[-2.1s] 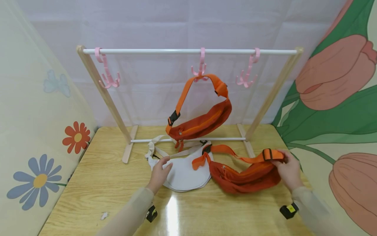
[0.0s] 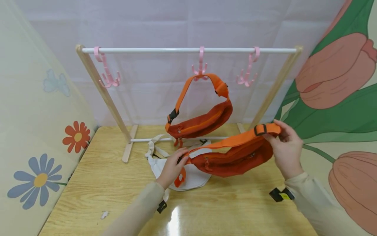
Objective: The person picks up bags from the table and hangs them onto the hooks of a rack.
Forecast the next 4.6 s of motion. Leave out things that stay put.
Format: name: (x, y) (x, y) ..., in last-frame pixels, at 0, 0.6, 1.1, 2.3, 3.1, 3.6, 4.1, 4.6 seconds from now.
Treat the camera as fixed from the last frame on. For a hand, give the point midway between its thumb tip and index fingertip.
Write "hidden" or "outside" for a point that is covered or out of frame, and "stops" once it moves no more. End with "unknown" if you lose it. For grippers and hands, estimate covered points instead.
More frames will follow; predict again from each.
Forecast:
orange waist bag: (234, 158) (227, 161) (222, 162) (209, 163) (200, 162) (200, 162) (203, 162) (209, 163)
left hand: (190, 154) (180, 135) (183, 124) (193, 112) (200, 108) (203, 109) (199, 111) (191, 116)
right hand: (272, 126) (266, 136) (261, 146) (243, 160) (229, 157) (224, 150) (230, 142) (243, 134)

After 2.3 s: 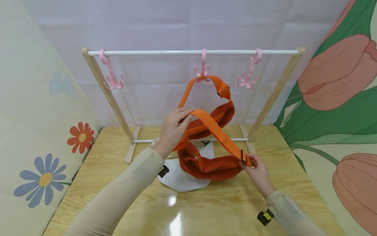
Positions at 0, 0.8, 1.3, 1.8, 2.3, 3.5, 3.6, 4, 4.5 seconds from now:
orange waist bag: (211, 164) (202, 163) (202, 163) (205, 163) (211, 163) (231, 163) stops
left hand: (195, 113) (202, 109) (205, 110) (201, 112) (193, 117) (200, 131) (202, 132) (208, 133) (210, 130)
right hand: (245, 161) (231, 159) (226, 151) (232, 143) (245, 135) (251, 114) stops

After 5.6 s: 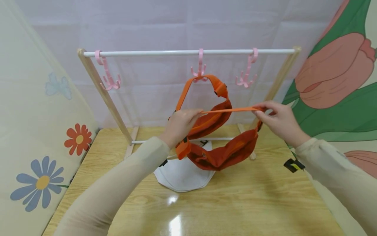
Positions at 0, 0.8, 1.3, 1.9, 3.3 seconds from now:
orange waist bag: (224, 153) (229, 146) (232, 140) (238, 132) (242, 125)
left hand: (205, 114) (211, 105) (214, 100) (224, 97) (233, 95)
right hand: (256, 109) (260, 97) (263, 87) (269, 75) (267, 68)

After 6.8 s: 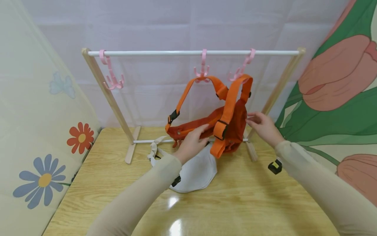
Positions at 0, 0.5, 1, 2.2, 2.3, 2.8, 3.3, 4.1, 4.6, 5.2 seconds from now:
left hand: (211, 132) (207, 135) (205, 140) (192, 155) (191, 156) (189, 163) (182, 170) (163, 172) (158, 173) (175, 172)
right hand: (249, 117) (248, 121) (248, 124) (239, 138) (238, 139) (233, 145) (229, 151) (228, 157) (223, 165) (211, 173)

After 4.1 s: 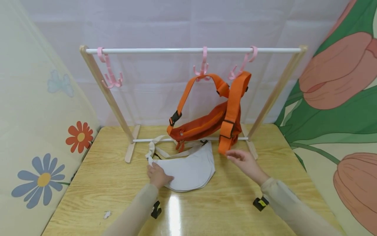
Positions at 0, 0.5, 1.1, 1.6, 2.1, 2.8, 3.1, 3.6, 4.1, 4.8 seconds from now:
white waist bag: (186, 171) (187, 172) (189, 169) (192, 164) (196, 161) (198, 151) (201, 149) (205, 151) (207, 150) (210, 154)
left hand: (163, 171) (158, 172) (175, 171) (184, 164) (192, 160) (176, 160) (169, 157) (176, 157) (182, 163) (160, 155)
right hand: (228, 156) (224, 164) (211, 172) (200, 174) (205, 169) (214, 157) (217, 154) (221, 151) (222, 148) (229, 148)

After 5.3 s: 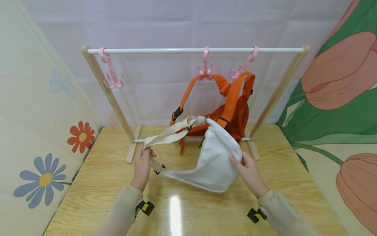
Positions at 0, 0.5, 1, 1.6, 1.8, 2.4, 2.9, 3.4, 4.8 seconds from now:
white waist bag: (213, 162) (206, 175) (196, 180) (185, 176) (182, 174) (183, 174) (189, 176) (189, 177) (177, 171)
left hand: (151, 149) (149, 134) (159, 125) (172, 120) (175, 120) (183, 120) (191, 122) (191, 123) (159, 126)
right hand: (232, 156) (227, 172) (219, 184) (217, 181) (218, 167) (202, 135) (194, 124) (195, 125) (184, 118)

